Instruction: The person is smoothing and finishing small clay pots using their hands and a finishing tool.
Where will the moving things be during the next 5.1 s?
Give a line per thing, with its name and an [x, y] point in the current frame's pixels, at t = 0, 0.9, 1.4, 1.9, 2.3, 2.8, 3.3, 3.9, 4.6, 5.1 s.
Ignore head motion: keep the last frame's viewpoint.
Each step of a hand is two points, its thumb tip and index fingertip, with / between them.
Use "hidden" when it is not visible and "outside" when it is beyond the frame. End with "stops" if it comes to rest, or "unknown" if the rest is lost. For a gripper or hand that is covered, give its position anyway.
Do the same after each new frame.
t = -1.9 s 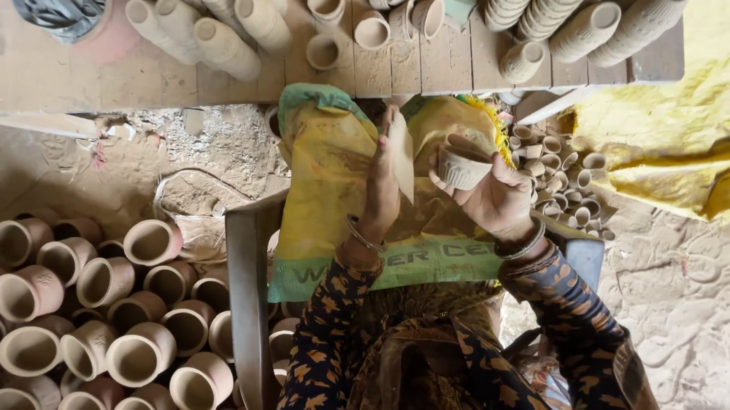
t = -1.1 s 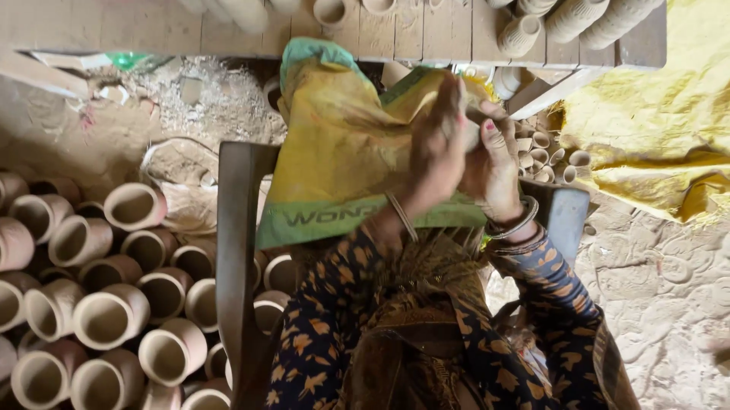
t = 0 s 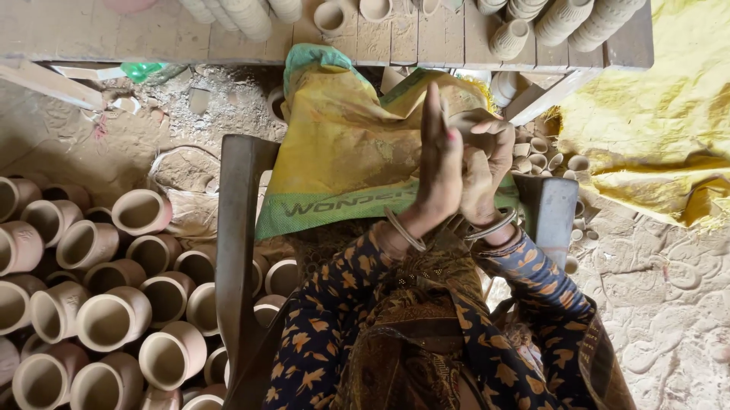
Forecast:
small ribbed clay cup: [471, 130] [439, 159] [459, 147] [478, 141] [483, 140] [489, 139] [495, 137] [483, 136] [489, 129] [489, 137]
piece of sandpaper: [444, 117] [416, 122] [409, 127] [432, 118] [451, 111] [476, 101] [435, 109] hidden hidden hidden
left hand: [448, 136]/[429, 89] [395, 114]/[406, 89] [389, 107]/[393, 75] [450, 151]/[434, 100] [489, 155]/[478, 103] [474, 133]/[469, 88] [423, 130]/[427, 103] [471, 172]/[481, 151] [462, 153]/[472, 140] [472, 165]/[480, 139]
right hand: [476, 150]/[481, 132] [443, 157]/[455, 143] [503, 118]/[458, 119] [504, 123]/[472, 118] [497, 128]/[479, 131] [497, 128]/[472, 119] [517, 111]/[478, 120] [507, 119]/[495, 116] [518, 114]/[501, 111] [510, 117]/[484, 112]

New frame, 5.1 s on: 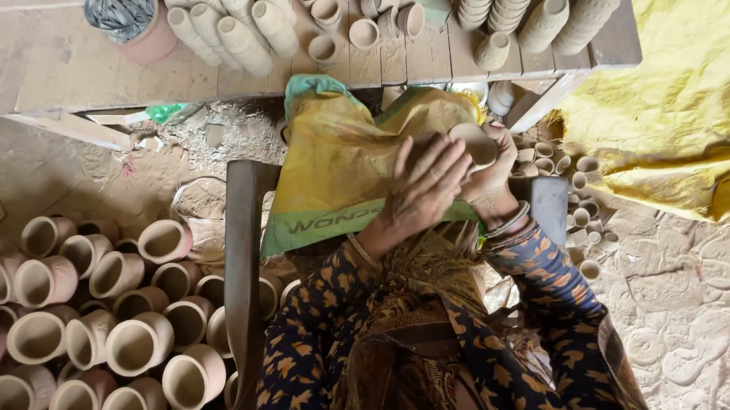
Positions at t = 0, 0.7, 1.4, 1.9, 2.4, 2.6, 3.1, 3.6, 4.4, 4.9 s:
small ribbed clay cup: [474, 146] [468, 163] [465, 170] [436, 157] [428, 154] [436, 150] [424, 162] [420, 163] [424, 186] [416, 177]
piece of sandpaper: hidden [456, 145] [393, 149] [406, 146] [403, 140] [415, 141] [409, 144] [401, 145] [411, 139] [414, 138]
left hand: [458, 174]/[461, 149] [447, 159]/[449, 132] [387, 153]/[397, 133] [405, 164]/[411, 136] [399, 161]/[401, 130] [417, 174]/[408, 140] [407, 161]/[409, 147] [394, 156]/[407, 140] [417, 152]/[413, 126] [395, 150]/[416, 137]
right hand: [492, 125]/[467, 123] [476, 153]/[449, 142] [461, 141]/[438, 160] [484, 126]/[424, 140] [439, 165]/[431, 150] [430, 174]/[428, 156] [419, 184]/[413, 171] [425, 191]/[419, 172] [423, 195]/[414, 189] [419, 205]/[412, 184]

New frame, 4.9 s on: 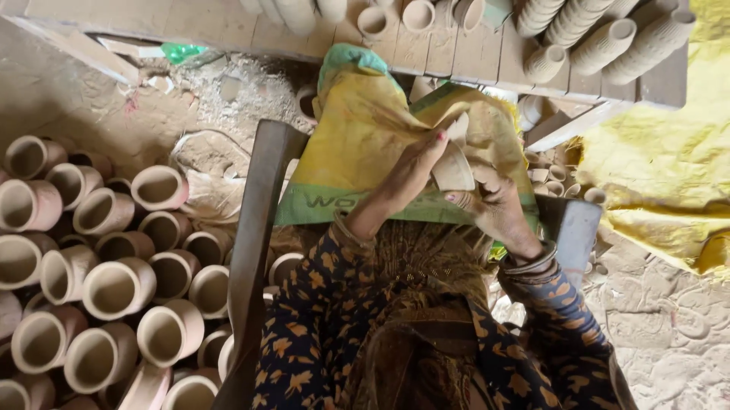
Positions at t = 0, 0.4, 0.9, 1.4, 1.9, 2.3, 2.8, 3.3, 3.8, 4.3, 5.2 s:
small ribbed clay cup: [453, 170] [449, 171] [443, 172] [455, 169] [457, 174] [458, 177] [464, 159] [459, 160] [459, 161] [464, 158] [452, 165]
piece of sandpaper: [459, 130] [444, 157] [426, 189] [449, 134] [443, 158] [439, 175] [435, 194] [434, 196] [430, 192] [437, 136] [428, 190]
left hand: [439, 137]/[459, 130] [472, 173]/[480, 136] [428, 135]/[452, 113] [438, 149]/[459, 116] [469, 175]/[471, 131] [452, 162]/[455, 126] [429, 150]/[446, 127] [427, 154]/[435, 131] [422, 158]/[428, 132] [427, 165]/[429, 123] [417, 143]/[433, 127]
right hand: [449, 199]/[446, 176] [464, 188]/[455, 174] [455, 196]/[449, 176] [452, 193]/[451, 177] [462, 185]/[452, 176] [451, 192]/[447, 184] [493, 159]/[476, 133] [488, 157]/[469, 143] [464, 184]/[464, 159] [469, 186]/[475, 168] [478, 164]/[464, 153]

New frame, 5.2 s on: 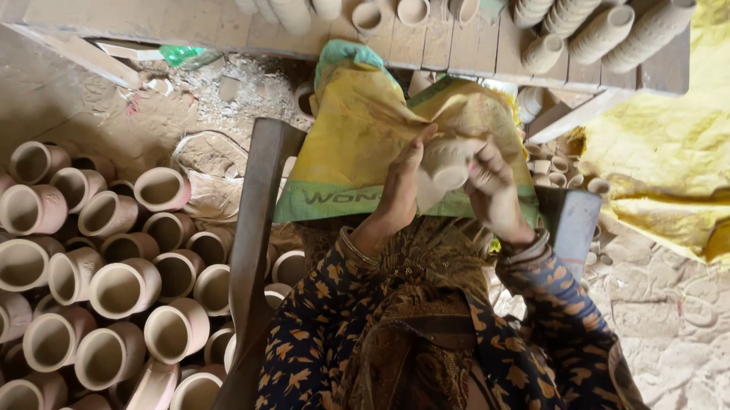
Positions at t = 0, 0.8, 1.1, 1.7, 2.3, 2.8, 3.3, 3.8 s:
small ribbed clay cup: [449, 163] [464, 189] [484, 183] [497, 168] [524, 151] [507, 184] [521, 167] [491, 175]
piece of sandpaper: [427, 189] [422, 171] [469, 198] [499, 197] [514, 167] [508, 173] [502, 178] hidden
left hand: [414, 142]/[430, 125] [460, 203]/[462, 193] [467, 207]/[481, 196] [505, 198]/[517, 173] [503, 186]/[518, 167] [507, 194]/[510, 189] [501, 197]/[512, 192] [493, 187]/[490, 185]
right hand: [476, 162]/[461, 151] [475, 164]/[455, 166] [474, 175]/[498, 160] [524, 156]/[496, 143] [523, 147]/[539, 131] [524, 145]/[507, 146] [545, 161]/[523, 148] [510, 148]/[481, 153]

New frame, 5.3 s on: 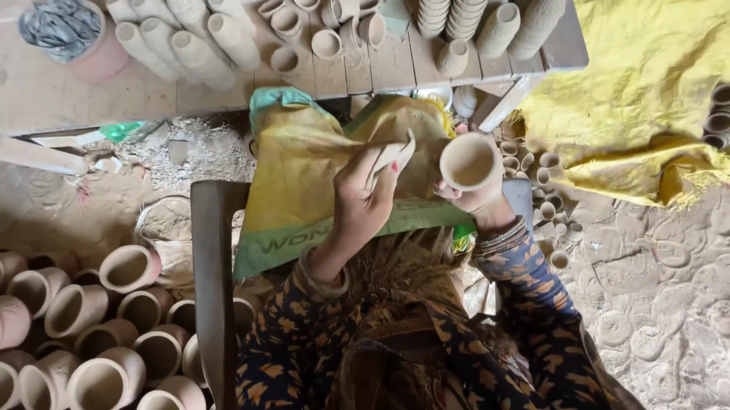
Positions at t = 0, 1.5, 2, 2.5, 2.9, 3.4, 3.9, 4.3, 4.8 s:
small ribbed clay cup: [470, 163] [444, 187] [436, 188] [440, 188] [443, 188] hidden hidden hidden [420, 185]
piece of sandpaper: [395, 155] [429, 188] [430, 172] [437, 179] [443, 184] [438, 178] [419, 155] [415, 126] [421, 124]
left hand: [394, 166]/[399, 150] [433, 204]/[426, 165] [431, 189]/[426, 150] [442, 205]/[443, 171] [435, 200]/[433, 167] [439, 200]/[430, 157] [424, 168]/[409, 122] [423, 154]/[414, 120] [402, 121]/[409, 104]
right hand: [487, 137]/[461, 134] [451, 158]/[428, 161] [432, 167]/[430, 151] [427, 169]/[427, 155] [426, 171]/[427, 158] [432, 167]/[429, 153] [434, 160]/[427, 166] [441, 158]/[436, 154] [436, 162]/[437, 168]

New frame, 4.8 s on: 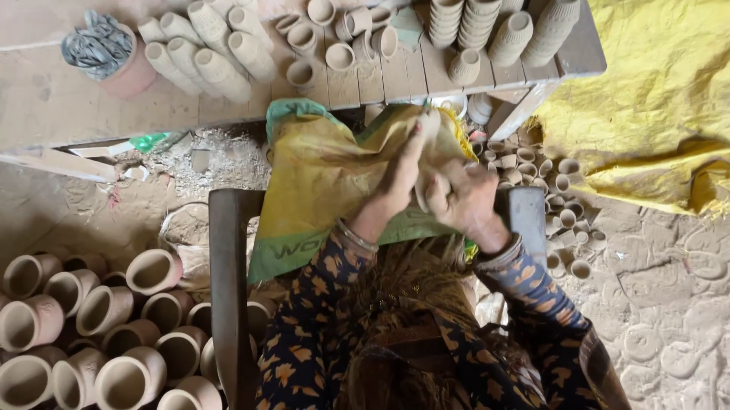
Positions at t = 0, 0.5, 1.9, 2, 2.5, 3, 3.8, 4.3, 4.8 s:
small ribbed clay cup: [427, 191] [488, 133] hidden hidden hidden hidden [442, 188] [455, 190] hidden
piece of sandpaper: [428, 131] [409, 140] [443, 168] [446, 171] [427, 156] [438, 182] [376, 169] [423, 170] [466, 195]
left hand: [408, 129]/[416, 111] [378, 131]/[401, 116] [464, 206]/[460, 152] [446, 183]/[441, 130] [433, 172]/[421, 135] [436, 184]/[417, 143] [363, 142]/[373, 121] [422, 187]/[412, 146] [473, 205]/[477, 170]
right hand: [442, 168]/[444, 174] [469, 135]/[472, 119] [447, 174]/[448, 149] [446, 166]/[446, 165] [441, 167]/[441, 174] [449, 164]/[448, 168] [452, 164]/[436, 163] [463, 168]/[451, 165] [461, 166]/[450, 160]

